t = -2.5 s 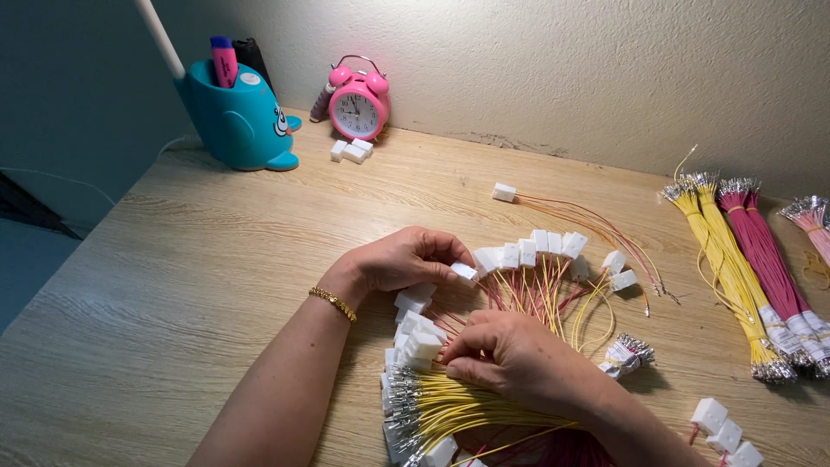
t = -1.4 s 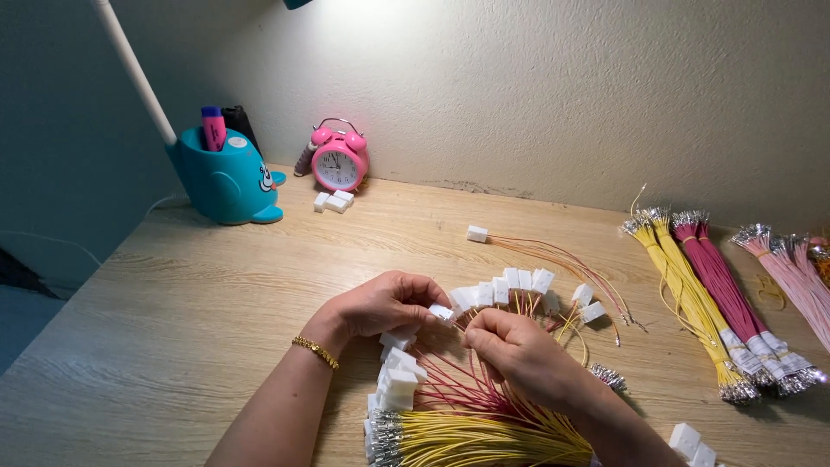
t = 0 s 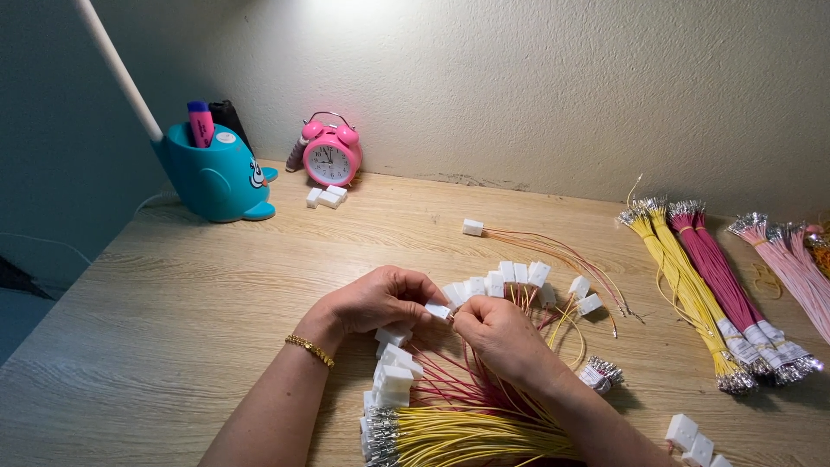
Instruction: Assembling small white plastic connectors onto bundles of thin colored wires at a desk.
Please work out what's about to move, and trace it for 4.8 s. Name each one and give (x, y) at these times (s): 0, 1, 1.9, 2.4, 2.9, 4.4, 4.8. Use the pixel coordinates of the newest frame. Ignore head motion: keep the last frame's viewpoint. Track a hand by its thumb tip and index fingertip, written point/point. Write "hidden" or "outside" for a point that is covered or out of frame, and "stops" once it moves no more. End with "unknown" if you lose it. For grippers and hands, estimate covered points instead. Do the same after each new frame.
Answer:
small white plastic connector: (438, 310) (438, 308) (437, 308) (437, 308) (439, 308) (448, 301) (461, 299)
small white plastic connector: hidden hidden hidden hidden hidden (405, 311) (430, 293)
left hand: (429, 316)/(445, 310) (430, 324)/(441, 309) (431, 323)/(440, 308) (431, 315)/(442, 308) (434, 315)/(444, 306) (423, 279)/(432, 286) (422, 304)/(442, 284)
right hand: (464, 320)/(468, 337) (455, 324)/(453, 334) (452, 326)/(449, 330) (456, 317)/(455, 328) (456, 315)/(457, 329) (442, 329)/(451, 345) (457, 316)/(470, 335)

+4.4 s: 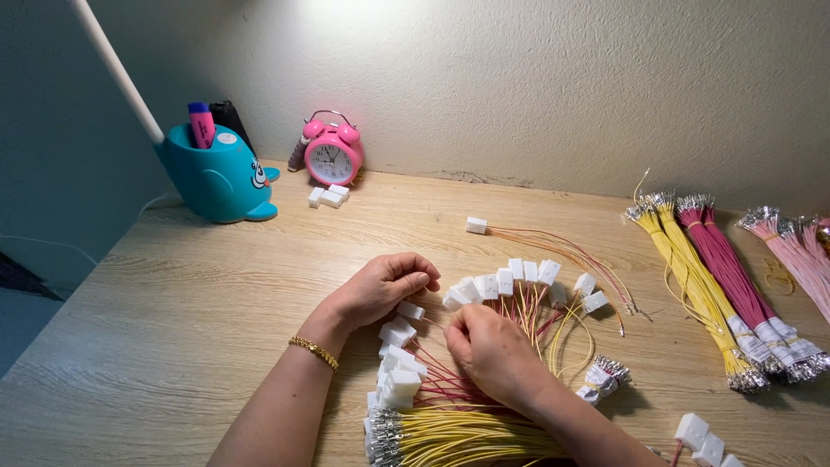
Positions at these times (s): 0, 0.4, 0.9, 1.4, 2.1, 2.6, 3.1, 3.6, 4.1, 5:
small white plastic connector: (453, 300) (466, 297) (475, 285) (461, 291) (461, 291) (461, 291) (461, 291) (461, 291) hidden hidden
small white plastic connector: (410, 310) (434, 292) (435, 291) (439, 295) stops
thin yellow wire: hidden hidden hidden hidden hidden (462, 431) (459, 392) (473, 344) (472, 342) (476, 352)
left hand: (427, 278)/(437, 285) (426, 303)/(446, 283) (440, 307)/(448, 286) (440, 304)/(449, 294) (441, 305)/(450, 294) (440, 306)/(450, 295) (441, 306)/(448, 295) (441, 306)/(450, 297) (441, 308)/(451, 293) (442, 309)/(451, 300)
right hand: (447, 328)/(456, 344) (462, 315)/(475, 334) (476, 305)/(470, 304) (450, 337)/(448, 336) (428, 398)/(432, 404) (421, 398)/(434, 409) (437, 362)/(445, 375) (465, 313)/(466, 321) (479, 312)/(482, 320) (473, 308)/(479, 319)

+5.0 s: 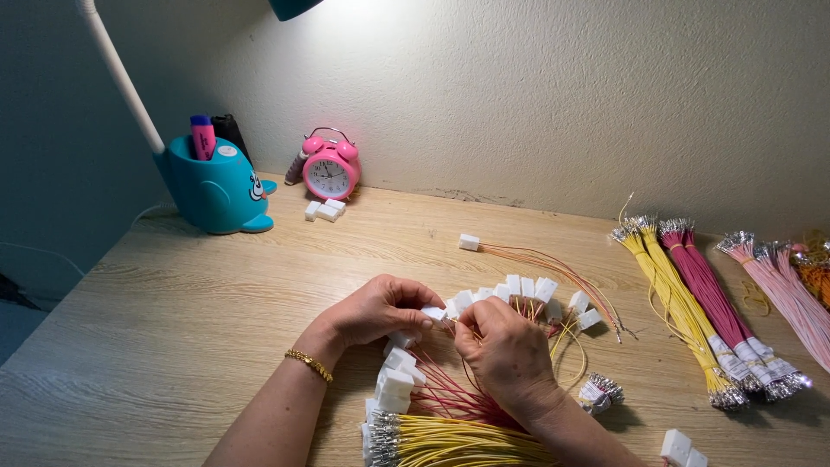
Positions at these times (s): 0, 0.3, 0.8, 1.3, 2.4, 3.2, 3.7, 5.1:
thin yellow wire: (467, 367) (468, 368) (470, 372) (471, 372) (455, 374) (450, 376) (463, 365) (474, 366)
left hand: (434, 324)/(443, 316) (434, 322)/(442, 314) (434, 321)/(443, 315) (434, 321)/(441, 315) (433, 330)/(444, 322) (432, 332)/(442, 324) (440, 325)/(449, 319) (428, 311)/(444, 294)
right hand: (465, 324)/(471, 335) (469, 321)/(471, 332) (460, 327)/(447, 303) (462, 325)/(452, 308) (454, 329)/(459, 339) (454, 332)/(457, 343) (452, 329)/(457, 321) (452, 332)/(459, 343)

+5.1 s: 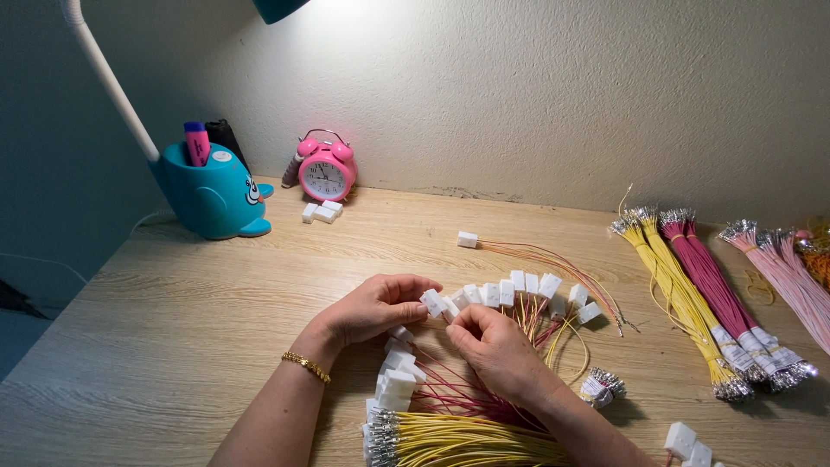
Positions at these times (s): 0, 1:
right hand: (450, 329)/(458, 340) (411, 411)/(413, 418)

